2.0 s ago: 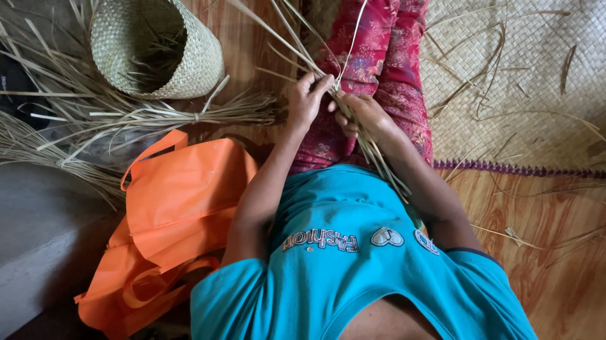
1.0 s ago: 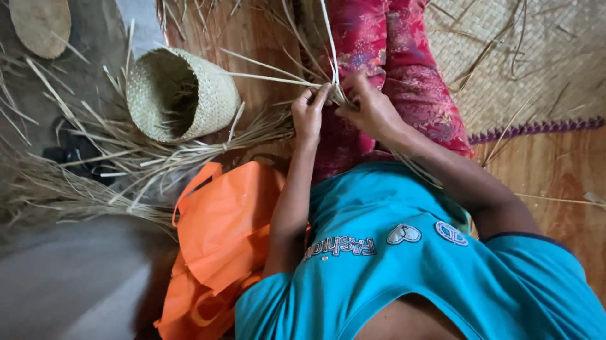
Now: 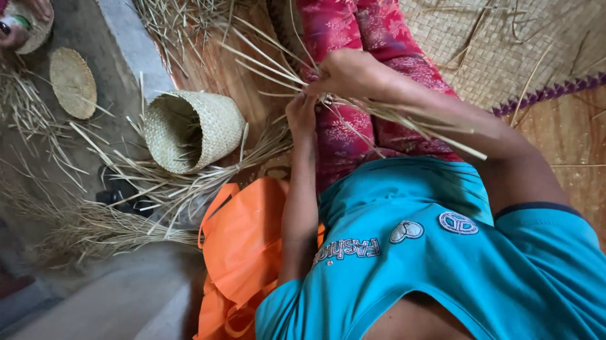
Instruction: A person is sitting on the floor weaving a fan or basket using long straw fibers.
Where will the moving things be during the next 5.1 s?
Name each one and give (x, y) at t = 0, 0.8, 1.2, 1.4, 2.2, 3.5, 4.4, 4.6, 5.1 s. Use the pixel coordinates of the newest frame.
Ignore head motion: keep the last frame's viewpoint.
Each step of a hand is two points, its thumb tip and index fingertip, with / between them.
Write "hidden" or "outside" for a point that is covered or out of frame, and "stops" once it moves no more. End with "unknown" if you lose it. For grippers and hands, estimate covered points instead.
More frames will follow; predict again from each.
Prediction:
partly woven bunch of straw strips: (326, 96) (324, 92) (318, 95) (317, 94) (315, 88) (311, 96) (309, 96) (309, 95) (304, 97)
left hand: (314, 91)/(318, 97) (313, 84)/(317, 87) (309, 91)/(310, 94) (310, 91)/(311, 90) (305, 112)/(317, 110) (261, 92)/(239, 97) (307, 89)/(309, 93) (302, 90)/(307, 99) (304, 95)/(307, 100)
right hand: (311, 94)/(329, 90) (345, 103)/(354, 100) (332, 107)/(338, 97) (321, 95)/(321, 123) (316, 95)/(319, 98) (312, 97)/(316, 107) (323, 112)/(328, 95) (320, 96)/(326, 87) (291, 74)/(300, 80)

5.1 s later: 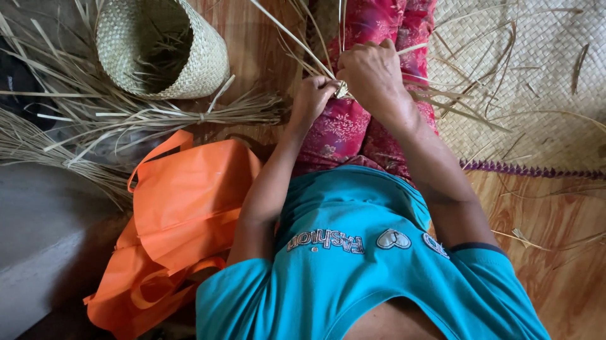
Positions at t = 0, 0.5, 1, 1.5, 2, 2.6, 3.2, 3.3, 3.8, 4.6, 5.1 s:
partly woven bunch of straw strips: (341, 89) (349, 99) (352, 99) (349, 99) (346, 96) (347, 93) (361, 109) (364, 119) (359, 103) (349, 111) (349, 111)
single long straw strip: (549, 111) (549, 111) (549, 111) (549, 111) (549, 111) (549, 111) (549, 111) (549, 111) (549, 111) outside (551, 191)
left hand: (338, 86)/(337, 93) (348, 87)/(342, 99) (350, 93)/(341, 97) (352, 95)/(341, 99) (353, 96)/(342, 99) (344, 85)/(340, 91) (356, 101)/(350, 99) (356, 102)/(348, 102) (354, 95)/(347, 95) outside (496, 153)/(519, 138)
right hand: (347, 61)/(351, 72) (361, 118)/(369, 118) (362, 113)/(366, 111) (354, 94)/(355, 89) (353, 97)/(347, 90) (350, 108)/(353, 91) (371, 147)/(364, 129) (381, 163)/(374, 142) (494, 150)/(499, 147) outside (502, 161)/(507, 160)

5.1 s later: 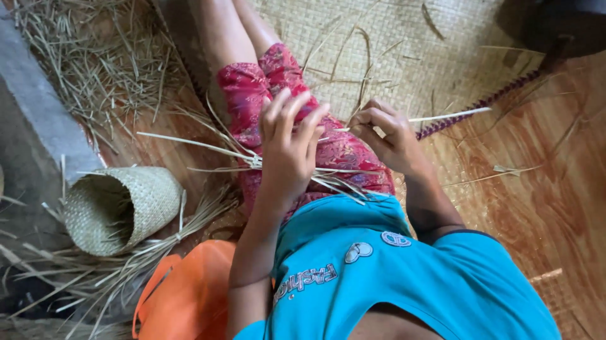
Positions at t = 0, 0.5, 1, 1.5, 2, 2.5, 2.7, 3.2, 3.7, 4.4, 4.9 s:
partly woven bunch of straw strips: (256, 161) (256, 161) (256, 161) (256, 161) (256, 161) (256, 161) (240, 156) (240, 155) (240, 154) (244, 151) (248, 151)
single long straw strip: (402, 121) (337, 123) (302, 127) (282, 132) (273, 135) (256, 116) (260, 108) (260, 105) (258, 100) (250, 103) (250, 103)
left hand: (327, 128)/(331, 110) (326, 127)/(325, 127) (287, 132)/(287, 135) (270, 142)/(272, 144) (186, 197)/(186, 195) (226, 168)/(223, 167) (239, 166)/(231, 162) (242, 163)/(232, 161) (241, 159)/(232, 160) (238, 158)/(235, 157) (245, 156)/(240, 158)
right hand: (351, 127)/(353, 123) (341, 122)/(343, 124) (378, 85)/(380, 81) (289, 129)/(289, 127) (279, 129)/(280, 126) (241, 151)/(244, 147) (242, 150)/(245, 145) (240, 148)/(242, 146) (238, 146)/(241, 143) (240, 117)/(240, 124) (259, 156)/(260, 150)

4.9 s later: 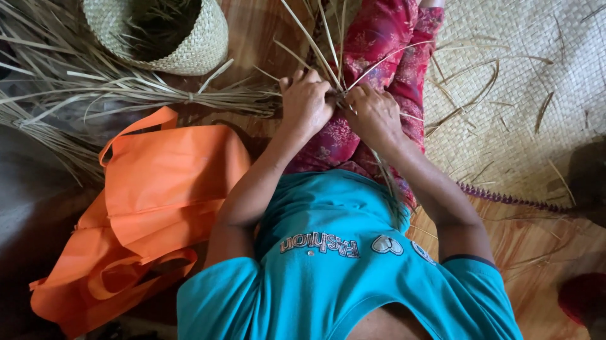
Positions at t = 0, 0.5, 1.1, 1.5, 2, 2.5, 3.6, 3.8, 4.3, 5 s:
single long straw strip: (383, 59) (387, 53) (388, 45) (397, 50) (394, 44) (397, 45) hidden hidden (389, 54) (391, 66)
left hand: (334, 99)/(328, 95) (335, 96)/(329, 95) (328, 97)/(332, 94) (336, 93)/(332, 98) (338, 98)/(336, 90) (336, 98)/(338, 92) (337, 101)/(340, 100) stops
right hand: (347, 110)/(353, 107) (343, 86)/(339, 83) (338, 81)/(338, 84) (349, 74)/(359, 83) (334, 79)/(334, 74) (340, 81)/(339, 78) (338, 78)/(339, 77) (341, 79)/(339, 76) (346, 107)/(346, 104) (353, 125)/(352, 119)

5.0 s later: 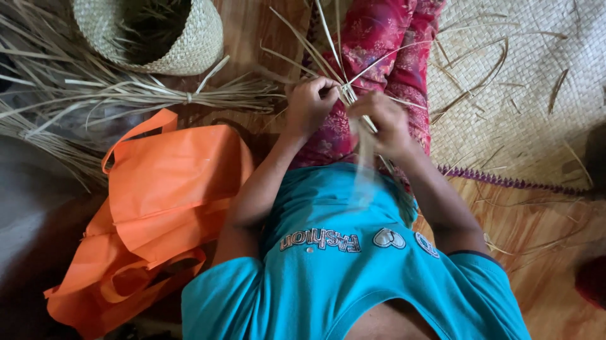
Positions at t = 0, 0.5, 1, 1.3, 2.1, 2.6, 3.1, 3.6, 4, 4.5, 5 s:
partly woven bunch of straw strips: (346, 90) (347, 91) (336, 88) (338, 86) (331, 88) (335, 91) (346, 92) (345, 91) (339, 91) (355, 97) (337, 96)
single long straw strip: (390, 53) (394, 50) (387, 52) (398, 45) (396, 44) (397, 47) (398, 51) (400, 61) (404, 67) (428, 63) (408, 56)
left hand: (340, 90)/(339, 89) (339, 92)/(338, 91) (333, 89)/(325, 84) (330, 90)/(324, 86) (329, 96)/(326, 87) (333, 96)/(327, 93) (336, 94)/(337, 89) (342, 93)/(338, 92) (343, 99)/(338, 91) (340, 98)/(331, 100) (342, 100)/(337, 90)
right hand: (353, 117)/(353, 111) (352, 107)/(355, 101) (346, 101)/(351, 93) (355, 84)/(357, 86) (338, 75)/(333, 75) (337, 90)/(340, 85) (357, 109)/(352, 94) (349, 104)/(357, 103) (344, 80)/(348, 90) (384, 56)/(356, 63) (325, 80)/(338, 83)

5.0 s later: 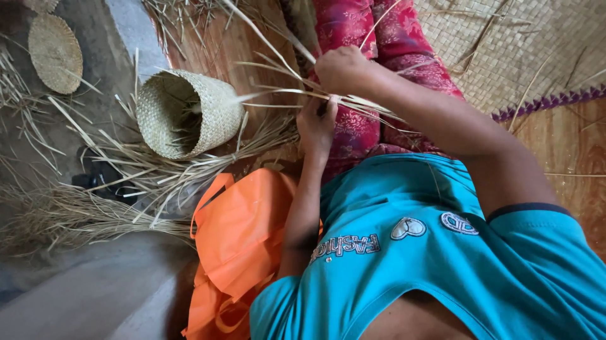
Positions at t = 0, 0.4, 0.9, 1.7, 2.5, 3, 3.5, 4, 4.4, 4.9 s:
single long straw strip: (379, 21) (374, 29) (363, 41) (358, 28) hidden hidden hidden hidden hidden hidden
left hand: (334, 102)/(328, 95) (331, 98)/(329, 101) (333, 99)/(327, 98) (325, 101)/(323, 101) (331, 100)/(328, 97) (328, 99)/(326, 98) (308, 87)/(314, 96) (321, 104)/(319, 109) stops
right hand: (320, 90)/(334, 84) (333, 98)/(342, 97) (343, 112)/(344, 110) (314, 96)/(312, 93) (341, 112)/(340, 107) (339, 127)/(340, 87) (344, 112)/(341, 95) (344, 114)/(343, 99) (337, 118)/(336, 109) (330, 117)/(332, 111)

